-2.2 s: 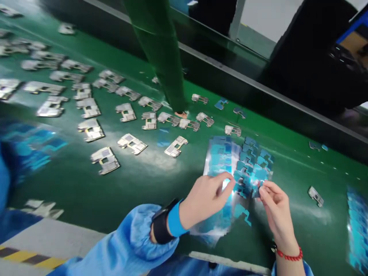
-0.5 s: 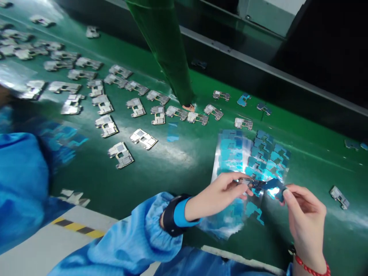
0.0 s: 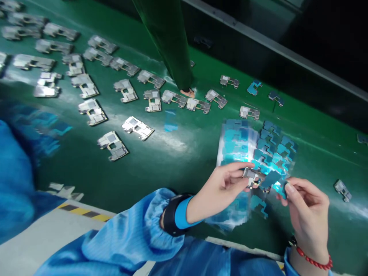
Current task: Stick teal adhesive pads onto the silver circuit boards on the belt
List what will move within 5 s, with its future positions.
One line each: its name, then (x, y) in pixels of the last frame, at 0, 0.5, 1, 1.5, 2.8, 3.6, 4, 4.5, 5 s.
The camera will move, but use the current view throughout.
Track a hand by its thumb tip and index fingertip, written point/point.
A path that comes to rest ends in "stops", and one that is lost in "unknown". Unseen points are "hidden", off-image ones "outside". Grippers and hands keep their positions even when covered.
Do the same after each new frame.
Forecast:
silver circuit board: (256, 179) (262, 183) stops
teal adhesive pad: (274, 182) (265, 187) (262, 186) (261, 184) stops
left hand: (253, 181)/(257, 166) (254, 188)/(262, 172) (251, 190)/(264, 173) (251, 192)/(262, 173) (255, 191)/(261, 174) (257, 191)/(261, 176) (258, 188)/(261, 177) stops
right hand: (283, 188)/(283, 185) (278, 189)/(277, 186) (275, 190)/(274, 185) (274, 188)/(273, 184) (271, 187)/(272, 183) (270, 187)/(269, 183) stops

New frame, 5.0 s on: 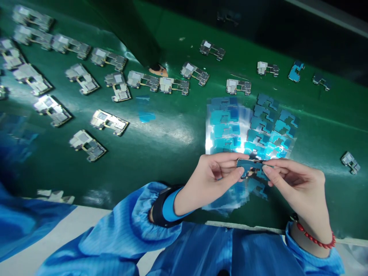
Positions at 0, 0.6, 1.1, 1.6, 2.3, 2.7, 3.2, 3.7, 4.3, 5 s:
silver circuit board: (251, 168) (254, 164) hidden hidden hidden (284, 231) (274, 208) (243, 153) (225, 129) (227, 130)
teal adhesive pad: (251, 168) (254, 164) hidden hidden hidden (281, 236) (271, 212) (243, 153) (225, 129) (227, 130)
circuit board with teal pad: (296, 72) (296, 72) (296, 72) (296, 72) (296, 72) (296, 72) (296, 72) (296, 72) (334, 89) outside
left hand: (248, 171)/(252, 159) (251, 170)/(247, 157) (261, 246)/(260, 227) (261, 267)/(249, 240) (270, 256)/(255, 242) (263, 237)/(249, 225) (265, 227)/(251, 208) (246, 151)/(242, 147) (223, 127)/(221, 123) (224, 130)/(219, 123)
right hand: (263, 169)/(263, 165) (269, 163)/(269, 157) (310, 197)/(305, 202) unknown

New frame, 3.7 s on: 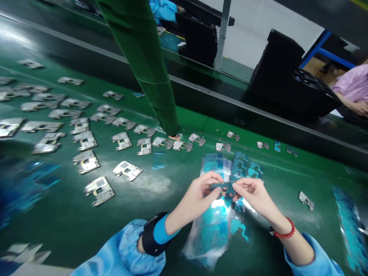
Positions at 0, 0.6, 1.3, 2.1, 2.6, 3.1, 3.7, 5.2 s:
silver circuit board: (225, 188) (214, 175) (215, 175) (209, 169) (208, 169) (204, 171) (204, 166) (233, 132)
teal adhesive pad: (225, 188) (214, 175) (215, 175) (209, 169) (208, 169) (204, 171) (204, 166) (233, 132)
circuit board with teal pad: (277, 147) (281, 146) (287, 148) (268, 162) (252, 171) (233, 176) (237, 153) (256, 136)
silver circuit board: (233, 136) (233, 136) (233, 136) (233, 136) (233, 136) (233, 136) (233, 136) (239, 170)
left hand: (226, 187)/(224, 185) (213, 173)/(211, 171) (213, 175)/(209, 171) (210, 168)/(208, 165) (208, 170)/(205, 166) (206, 173)/(199, 174) (205, 168)/(197, 169) (236, 169)/(230, 163)
right hand: (231, 185)/(230, 192) (282, 143)/(282, 142) (280, 159)/(280, 155) (257, 177)/(258, 172) (249, 184)/(245, 171) (238, 183)/(233, 184) (239, 160)/(237, 156) (262, 160)/(267, 149)

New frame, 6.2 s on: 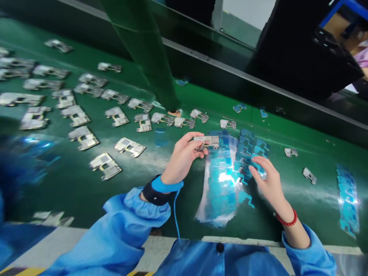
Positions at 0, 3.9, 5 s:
silver circuit board: (206, 143) (219, 162) (218, 164)
left hand: (205, 142)/(203, 138) (220, 166)/(227, 155) (214, 168)/(227, 160)

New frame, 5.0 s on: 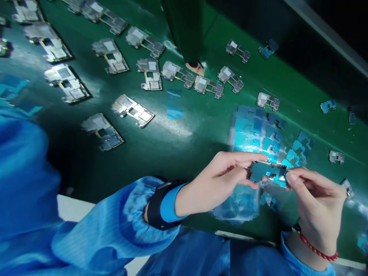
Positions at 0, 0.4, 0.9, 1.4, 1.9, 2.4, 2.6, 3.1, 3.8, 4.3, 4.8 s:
silver circuit board: (267, 173) (266, 172) (266, 172) (266, 173) (266, 172) (266, 171) (266, 171) (265, 170) (265, 167) (263, 166) (261, 163)
teal adhesive pad: (269, 173) (268, 173) (266, 172) (267, 173) (266, 172) (266, 171) (266, 171) (265, 171) (263, 174) (261, 174) (271, 181)
left hand: (253, 171)/(274, 164) (254, 170)/(274, 161) (254, 173)/(274, 162) (261, 174)/(268, 161) (259, 174)/(267, 160) (262, 173)/(268, 159) (261, 173)/(265, 158) (260, 172)/(266, 159) (252, 170)/(270, 159) (251, 167)/(268, 160) (247, 167)/(265, 156)
right hand: (284, 176)/(287, 174) (283, 176)/(286, 173) (282, 175)/(285, 174) (281, 175)/(283, 173) (281, 175)/(284, 173) (280, 174)/(284, 171) (279, 174)/(284, 170) (278, 174)/(283, 170) (277, 198)/(283, 192) (278, 207)/(275, 200) (289, 192)/(295, 195)

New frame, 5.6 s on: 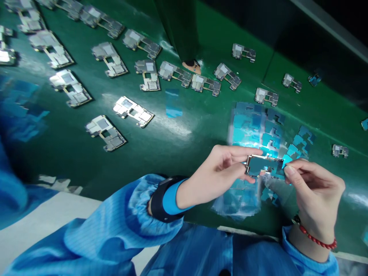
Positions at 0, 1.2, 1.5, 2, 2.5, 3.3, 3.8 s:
left hand: (253, 172)/(272, 155) (251, 170)/(265, 155) (253, 172)/(265, 156) (258, 166)/(266, 156) (259, 167)/(265, 154) (259, 166)/(260, 153) (265, 161)/(262, 140)
right hand: (282, 169)/(285, 169) (280, 169)/(284, 168) (280, 168)/(283, 167) (279, 168)/(283, 166) (279, 168)/(283, 165) (281, 161)/(278, 158) (278, 164)/(274, 153)

